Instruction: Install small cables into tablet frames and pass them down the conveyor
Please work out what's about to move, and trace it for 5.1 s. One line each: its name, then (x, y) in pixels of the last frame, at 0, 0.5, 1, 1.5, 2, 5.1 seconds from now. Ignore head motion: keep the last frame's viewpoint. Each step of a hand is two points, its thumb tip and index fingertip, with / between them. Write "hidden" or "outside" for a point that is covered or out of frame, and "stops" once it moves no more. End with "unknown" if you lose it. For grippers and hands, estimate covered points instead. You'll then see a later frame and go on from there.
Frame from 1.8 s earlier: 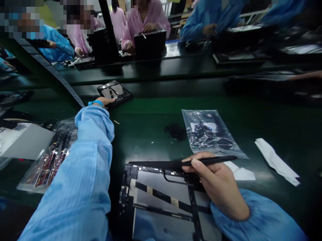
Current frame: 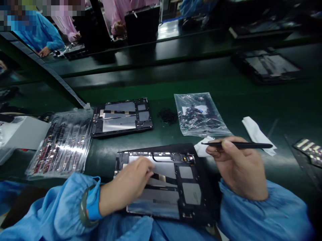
black tweezers: (237, 145) (239, 145) (242, 144) (246, 143) (247, 143) (194, 145)
left hand: (148, 168)/(152, 167) (151, 168)/(151, 164) (148, 160)/(147, 155) (151, 163)/(149, 155) (152, 158)/(150, 153) (142, 165)/(150, 166)
right hand: (222, 142)/(222, 142) (222, 141)/(223, 142) (224, 140)/(225, 141) (229, 138)/(229, 140) (230, 139)/(229, 140) (169, 147)/(171, 149)

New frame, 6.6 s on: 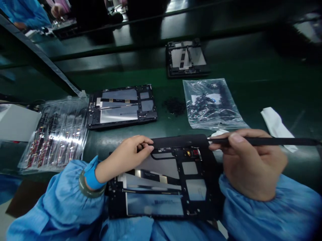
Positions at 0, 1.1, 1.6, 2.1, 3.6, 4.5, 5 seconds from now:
black tweezers: (264, 141) (279, 145) (250, 164) (232, 175) (308, 182) hidden hidden
open black tablet frame: (161, 182) (163, 183) (167, 167) (149, 131) (204, 183) (189, 38) (189, 38)
open black tablet frame: (122, 107) (122, 107) (122, 107) (122, 107) (122, 107) (130, 113) (126, 114)
open black tablet frame: (186, 58) (186, 58) (186, 58) (186, 58) (186, 58) (127, 49) (108, 47)
black protective sheet: (214, 177) (214, 177) (200, 178) (191, 179) hidden hidden hidden
left hand: (152, 147)/(154, 145) (155, 148)/(156, 141) (144, 129)/(145, 124) (176, 151)/(162, 163) (150, 126)/(146, 104) (104, 116)/(90, 115) (101, 115)/(101, 120)
right hand: (229, 135)/(232, 136) (248, 137)/(249, 139) unknown

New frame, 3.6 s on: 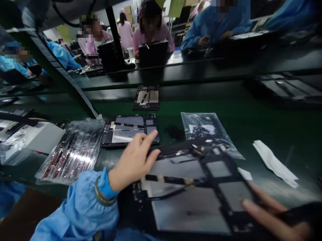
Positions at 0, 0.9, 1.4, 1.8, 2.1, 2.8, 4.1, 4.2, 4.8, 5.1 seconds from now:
black tweezers: (297, 214) hidden hidden hidden (198, 203) (255, 165) (241, 155) (240, 155) (264, 163) (236, 164)
open black tablet frame: (194, 194) (179, 96) stops
open black tablet frame: (131, 130) (136, 134) (132, 136) (119, 168) (104, 152) hidden hidden hidden hidden hidden
open black tablet frame: (147, 98) (135, 93) (130, 90) (135, 132) (135, 154) (167, 203) stops
left hand: (155, 147)/(152, 130) (116, 136)/(105, 133) (116, 135)/(115, 138) (107, 149)/(113, 144) (100, 166)/(106, 159) (160, 153)/(157, 135) (208, 145)/(206, 145) (209, 145)/(207, 145) (221, 165)/(220, 150) (207, 174)/(202, 173)

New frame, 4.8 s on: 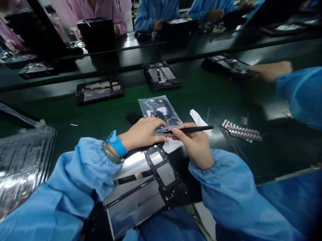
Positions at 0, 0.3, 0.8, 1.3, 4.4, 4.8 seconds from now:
black tweezers: (190, 129) (170, 138) (155, 142) (151, 143) (131, 183) (111, 188)
open black tablet frame: (138, 189) (138, 189) (138, 189) (138, 189) (136, 190) (133, 194)
small black flex cable: hidden hidden hidden hidden (55, 152) (101, 163)
left hand: (168, 140)/(166, 128) (155, 154)/(151, 155) (138, 156)/(140, 155) (142, 162)/(139, 165) (52, 178)/(60, 171) (98, 176)/(103, 175)
right hand: (172, 129)/(175, 129) (158, 138)/(162, 140) (145, 142)/(150, 143) (142, 143)/(146, 146) (119, 174)/(111, 171) (109, 172)/(107, 170)

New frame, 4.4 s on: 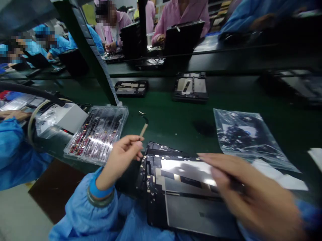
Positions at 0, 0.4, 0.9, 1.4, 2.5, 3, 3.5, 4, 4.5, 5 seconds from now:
black tweezers: (236, 185) (196, 177) (214, 174) (235, 171) (264, 166) (214, 179) hidden hidden hidden hidden
open black tablet frame: (194, 194) (187, 196) stops
small black flex cable: (144, 124) (181, 149) (181, 160) (195, 150) (229, 156) (200, 157) (194, 157) (196, 161) (201, 162) (201, 163)
left hand: (141, 142)/(140, 139) (176, 159)/(179, 161) (181, 164)/(182, 165) (194, 169)/(193, 171) unknown
right hand: (214, 170)/(202, 161) (199, 161)/(191, 159) (194, 165)/(186, 162) (203, 158)/(195, 152) (228, 156)/(223, 154) (218, 164)/(202, 157) (209, 168)/(196, 162) (223, 174)/(203, 166) (229, 174)/(212, 166) (231, 175)/(213, 165)

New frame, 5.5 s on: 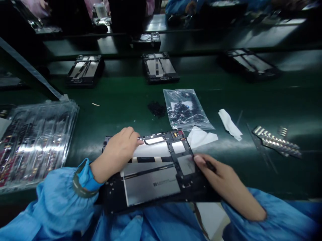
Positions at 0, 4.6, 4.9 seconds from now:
black tweezers: (209, 165) (200, 113) (250, 139)
open black tablet frame: (150, 169) (138, 173) hidden
right hand: (196, 157)/(194, 162) (184, 115)/(181, 125) (262, 125)/(226, 132)

